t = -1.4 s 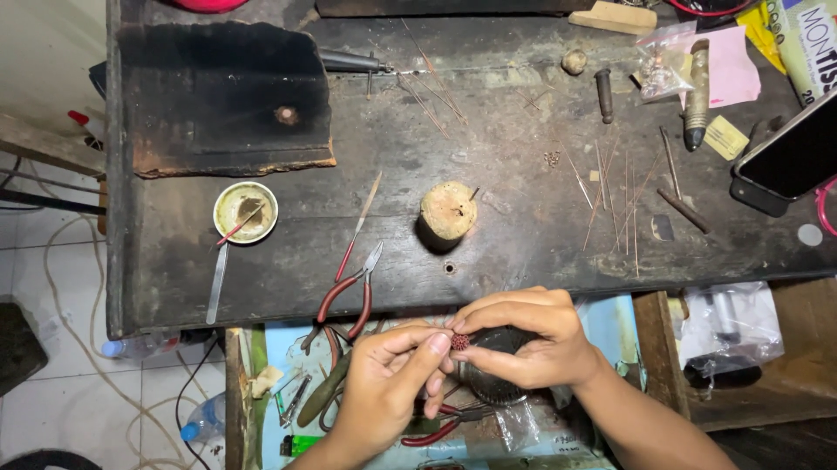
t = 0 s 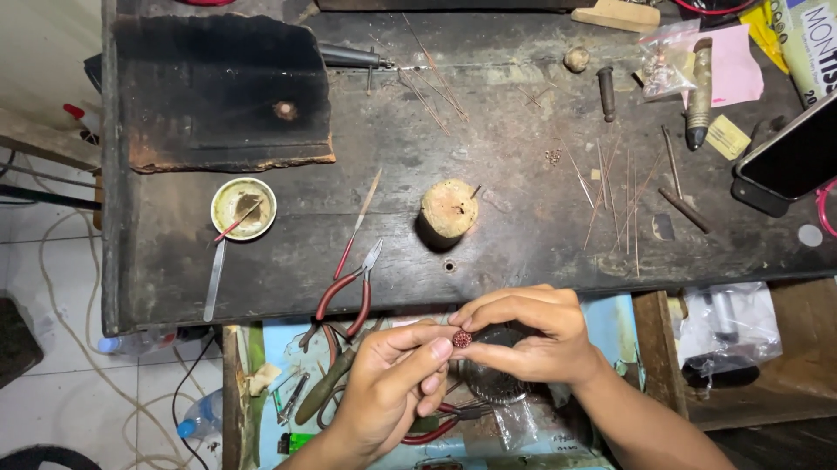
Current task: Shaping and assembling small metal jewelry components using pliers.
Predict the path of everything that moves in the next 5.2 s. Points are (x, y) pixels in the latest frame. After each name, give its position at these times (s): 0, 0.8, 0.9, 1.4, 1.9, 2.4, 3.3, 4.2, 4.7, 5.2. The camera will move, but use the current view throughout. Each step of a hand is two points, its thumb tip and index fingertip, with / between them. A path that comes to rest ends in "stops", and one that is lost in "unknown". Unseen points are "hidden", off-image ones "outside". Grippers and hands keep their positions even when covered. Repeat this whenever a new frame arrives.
left hand: (447, 348)/(464, 335) (447, 345)/(462, 342) (448, 346)/(461, 345) (446, 344)/(462, 348) (447, 343)/(461, 346) (447, 343)/(460, 348) (448, 343)/(462, 352) (448, 343)/(457, 359) (448, 349)/(458, 345) (446, 352)/(458, 342)

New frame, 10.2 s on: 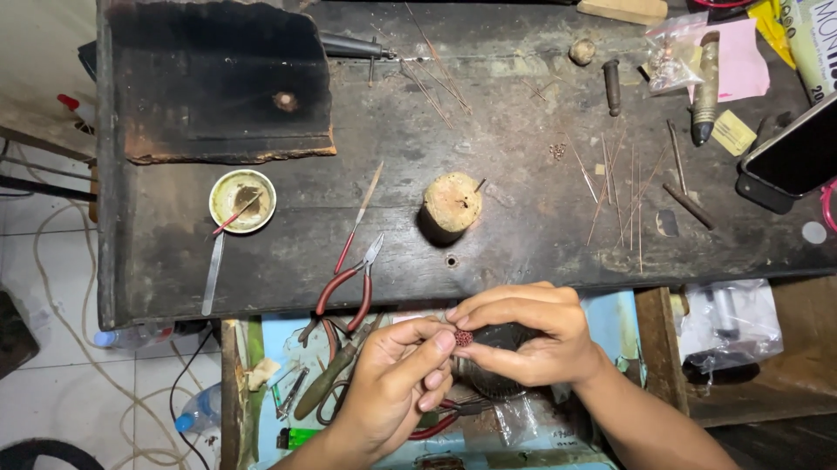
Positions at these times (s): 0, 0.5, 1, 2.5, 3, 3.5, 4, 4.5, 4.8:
small beaded copper ornament: (463, 338) (464, 338) (463, 338) (466, 339) (465, 340) (466, 340) (464, 339) (455, 330) (468, 275)
left hand: (450, 339)/(456, 340) (448, 339)/(458, 340) (450, 338)/(460, 342) (452, 340)/(458, 344) (454, 340)/(459, 346) (453, 342)/(457, 346) (451, 339)/(458, 343) (447, 328)/(459, 329) (415, 297)/(418, 288)
right hand: (453, 348)/(461, 327) (452, 349)/(462, 326) (453, 346)/(462, 326) (453, 351)/(464, 329) (451, 354)/(465, 327) (451, 352)/(464, 329) (452, 349)/(463, 328) (458, 343)/(457, 330) (473, 278)/(474, 269)

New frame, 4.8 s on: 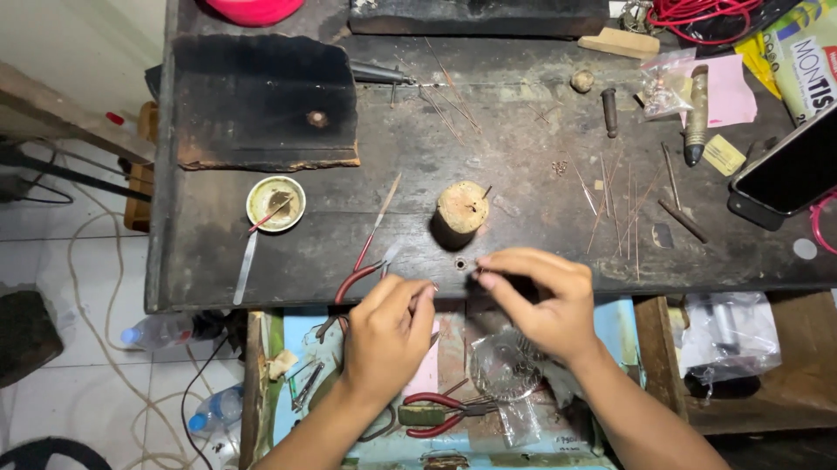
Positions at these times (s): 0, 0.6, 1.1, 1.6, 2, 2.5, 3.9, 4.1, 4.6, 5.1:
red-handled pliers: (375, 268) (384, 269) (393, 279) (439, 326) (435, 324) (435, 321) (441, 321) stops
small beaded copper ornament: (476, 273) (486, 266) (492, 279) (498, 286) (494, 291) (493, 290) (491, 295) stops
left hand: (427, 293)/(430, 285) (396, 277)/(386, 258) (393, 285)/(396, 265) (449, 336)/(459, 319) (446, 330)/(454, 317) (445, 323)/(452, 311) (452, 325)/(460, 327) stops
right hand: (480, 276)/(482, 267) (497, 261)/(490, 250) (499, 272)/(489, 264) (497, 284)/(498, 276) (495, 293)/(493, 282) (495, 293)/(492, 282) (492, 297)/(491, 285) stops

